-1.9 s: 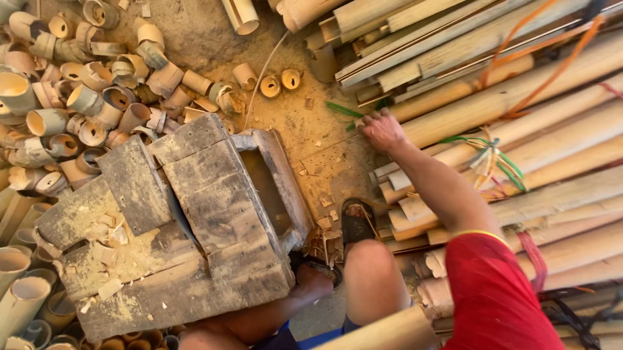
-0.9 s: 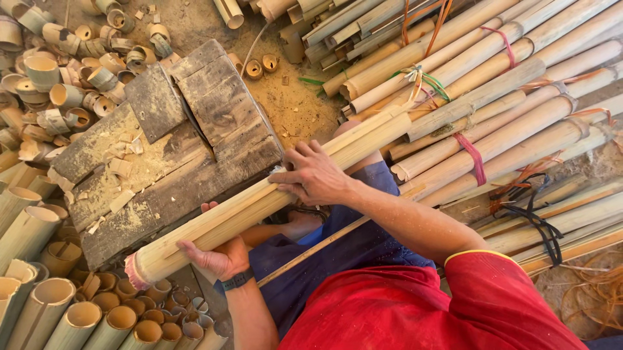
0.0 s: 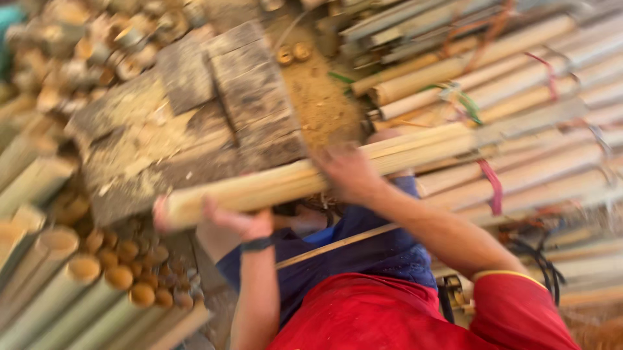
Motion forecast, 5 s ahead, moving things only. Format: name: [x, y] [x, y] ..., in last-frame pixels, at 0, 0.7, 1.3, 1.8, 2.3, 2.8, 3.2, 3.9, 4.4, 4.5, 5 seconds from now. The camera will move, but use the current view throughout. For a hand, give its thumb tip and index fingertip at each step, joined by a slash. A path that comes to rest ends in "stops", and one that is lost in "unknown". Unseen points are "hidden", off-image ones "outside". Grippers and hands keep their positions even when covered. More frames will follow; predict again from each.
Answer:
bamboo tube with red-painted end: [316, 177] [361, 102] [355, 89] [350, 79] [353, 78] [357, 86] [353, 75] [369, 79] [326, 144] [272, 118] [16, 197]
red-painted bamboo end ring: [164, 213] [252, 141] [258, 136] [255, 130] [254, 132] [258, 134] [253, 126] [234, 115] stops
thin bamboo measuring stick: [316, 167] [360, 95] hidden hidden [344, 68] [349, 75] hidden hidden [360, 71] [361, 51] [403, 114]
left hand: [206, 198]/[223, 178] [319, 136]/[300, 108] [314, 124]/[291, 99] [300, 112]/[300, 92] [294, 100]/[287, 86] [298, 114]/[299, 95] [309, 112]/[295, 87] [302, 119]/[291, 90] [262, 229]/[244, 197] [265, 239]/[239, 205] [2, 180]/[19, 196]
right hand: [331, 194]/[313, 154] [368, 121]/[355, 91] [366, 108]/[350, 79] [351, 107]/[368, 73] [365, 98]/[379, 57] [386, 99]/[383, 65] [368, 93]/[395, 66] [368, 70]/[398, 65] [421, 96]/[425, 95] [429, 101]/[433, 101] [458, 142]/[463, 147]

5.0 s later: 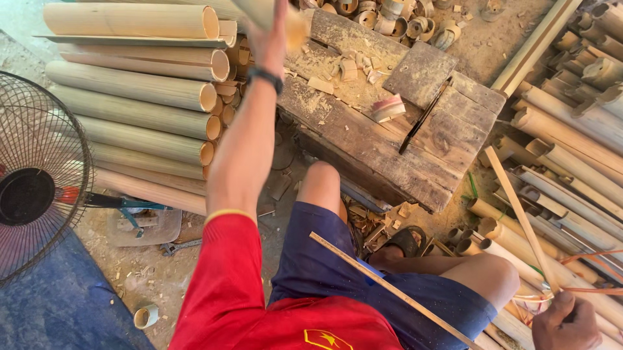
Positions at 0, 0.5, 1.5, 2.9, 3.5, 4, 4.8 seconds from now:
bamboo tube with red-painted end: [268, 12] hidden hidden hidden hidden hidden outside
thin bamboo measuring stick: [533, 243] [503, 268] [572, 272] outside outside [516, 253] [516, 253]
thin flat bamboo strip: [394, 290] [438, 322] [395, 321] stops
thick pale bamboo tube: hidden hidden hidden outside [614, 217] [496, 249] [505, 270]
left hand: outside/[259, 10] [383, 286]/[399, 266] [463, 233]/[463, 227] outside [571, 151]/[568, 100] [373, 135]/[383, 120] [405, 182]/[404, 175]
right hand: [561, 307]/[555, 313] [526, 298]/[524, 310] [554, 299]/[541, 310] outside outside [512, 259]/[523, 248] [485, 287]/[528, 256]

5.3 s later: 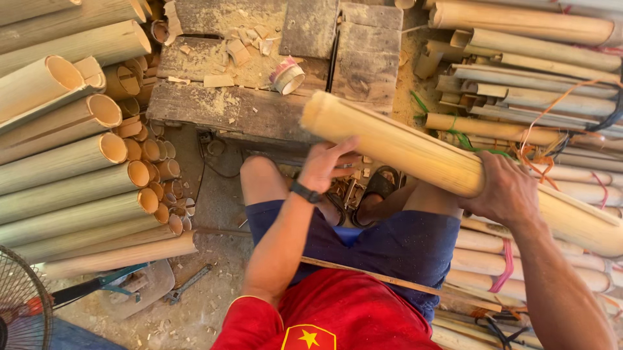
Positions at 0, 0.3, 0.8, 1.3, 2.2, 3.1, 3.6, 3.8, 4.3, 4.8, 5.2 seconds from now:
red-painted bamboo end ring: [287, 77] [291, 76] [239, 33] outside stops
thin bamboo measuring stick: [467, 156] hidden hidden hidden hidden hidden hidden hidden hidden [425, 154] [420, 190]
thick pale bamboo tube: [467, 175] [479, 160] [461, 114] [459, 105] [460, 94] [460, 88] [471, 102] [489, 137] [484, 193] [422, 174] [434, 178]
short jagged bamboo ring: hidden hidden hidden hidden [316, 83] [318, 85] [317, 80] [313, 84] outside hidden hidden
left hand: [350, 143]/[350, 140] [297, 88]/[285, 80] [403, 144]/[404, 106] [396, 114]/[405, 79] [405, 108]/[404, 66] [414, 111]/[413, 69] [408, 109]/[413, 63] [322, 73]/[299, 68] [260, 32]/[227, 33] [313, 135]/[292, 115] [315, 133]/[299, 117]
right hand: [460, 200]/[480, 154] [476, 183]/[493, 138] [462, 146]/[470, 96] [467, 134]/[477, 95] [479, 130]/[501, 87] [478, 120]/[493, 87] [480, 136]/[501, 92] [494, 165]/[512, 126] [478, 224]/[504, 183] [449, 177]/[448, 159] [434, 184]/[437, 161]

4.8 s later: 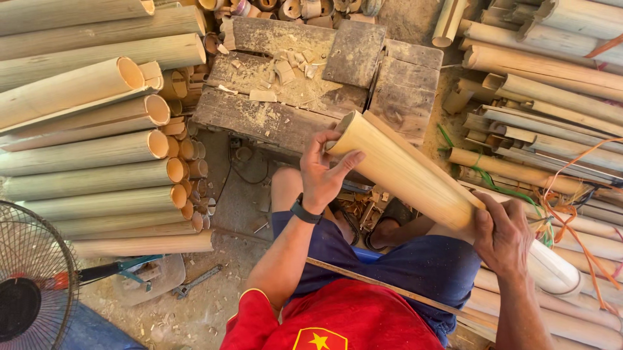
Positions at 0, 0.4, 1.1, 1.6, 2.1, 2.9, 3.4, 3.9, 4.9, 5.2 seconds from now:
thin bamboo measuring stick: [458, 185] [452, 219] [472, 215] [481, 189] [489, 166] [495, 130] hidden hidden hidden hidden
thick pale bamboo tube: [458, 204] [468, 210] [491, 209] outside [471, 177] [489, 146] [492, 137] [495, 135] [500, 127] [505, 131]
short bamboo node piece: hidden hidden hidden hidden [330, 100] [345, 109] [345, 103] [347, 102] [350, 100] [354, 102]
left hand: [359, 154]/[340, 132] [357, 151]/[344, 134] [355, 157]/[341, 144] [474, 176]/[445, 109] [417, 132]/[417, 129] [426, 153]/[435, 119] [436, 145]/[440, 103] [438, 146]/[446, 106] [438, 139]/[436, 98] [447, 143]/[449, 101]
right hand: [480, 210]/[480, 193] [465, 215]/[470, 193] [486, 207]/[474, 196] [596, 180]/outside [474, 215]/[506, 165] [500, 179]/[512, 133] [505, 171]/[521, 125] [517, 155]/[543, 128] [515, 160]/[542, 119] [522, 162]/[537, 138]

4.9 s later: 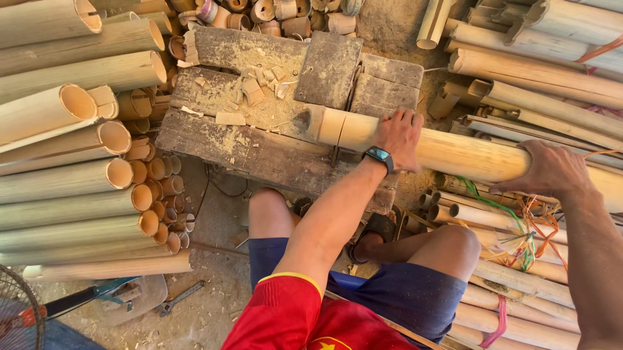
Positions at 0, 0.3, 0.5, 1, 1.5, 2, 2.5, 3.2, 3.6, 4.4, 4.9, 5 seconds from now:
thin bamboo measuring stick: hidden hidden hidden hidden hidden hidden [480, 167] [529, 201] [544, 290] outside outside [524, 330]
thin flat bamboo strip: [399, 327] [399, 327] [399, 327] [399, 327] [399, 327] [399, 327] [399, 327] [399, 327] outside outside stops
thick pale bamboo tube: [477, 158] [482, 164] [477, 161] [482, 200] [475, 265] [472, 263] [255, 151] hidden hidden hidden hidden hidden
short bamboo node piece: [323, 124] [327, 127] [321, 134] [312, 152] [288, 194] hidden hidden hidden hidden hidden hidden hidden
bamboo bundle with pink tie: [511, 323] [511, 323] [511, 323] [511, 323] [511, 323] [511, 323] [511, 323] [511, 323] [511, 323] [511, 323] [494, 336] [494, 326]
left hand: [414, 169]/[412, 125] [422, 175]/[423, 135] [409, 159]/[418, 125] [399, 179]/[369, 150] [285, 199]/[301, 175] [320, 200]/[291, 163] [286, 192]/[293, 165] [352, 246]/[353, 211] [344, 318]/[353, 302] [301, 322]/[308, 320] [295, 313]/[302, 303] [298, 312]/[304, 299]
right hand: [492, 194]/[521, 149] [499, 196]/[516, 166] [498, 179]/[523, 151] [491, 225]/[511, 187] [475, 290]/[494, 245] [457, 295]/[494, 259] [465, 239]/[460, 251] [502, 272]/[494, 285] [526, 308]/[534, 319] outside outside [487, 349]/outside

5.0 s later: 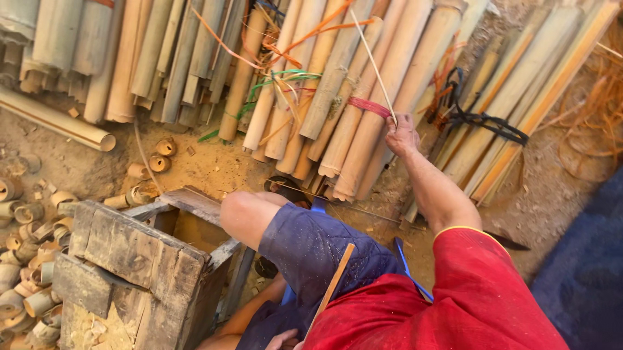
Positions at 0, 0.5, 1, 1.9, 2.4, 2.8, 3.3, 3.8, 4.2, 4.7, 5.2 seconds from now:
thin bamboo measuring stick: [377, 73] [382, 115] [427, 54] [402, 132] [408, 106] [403, 157] [283, 308] [259, 312] stops
thin flat bamboo strip: [331, 288] [331, 288] [331, 288] [331, 288] [331, 288] [331, 288] [331, 288] [298, 320] [209, 287] [197, 255] [193, 209]
bamboo bundle with pink tie: [375, 99] [387, 119] [414, 76] [236, 62] stops
pale greenish bamboo tube: hidden hidden hidden [420, 75] [422, 67] [388, 107] [154, 222] [201, 240] [200, 259] [200, 254] [186, 235]
left hand: [304, 328]/[297, 316] [297, 332]/[281, 317] [295, 337]/[279, 317] [290, 257]/[297, 254] [278, 278]/[271, 265] [331, 218]/[309, 179] outside/[135, 292] outside outside outside outside/[138, 338]
right hand: [389, 118]/[394, 114] [372, 143]/[399, 136] [402, 73]/[431, 74] [379, 135]/[399, 142] [390, 131]/[393, 138] [381, 193]/[383, 196] [295, 299]/[286, 280] [292, 330]/[292, 323] [216, 284]/[197, 282] [192, 263]/[172, 257] [224, 218]/[173, 202]

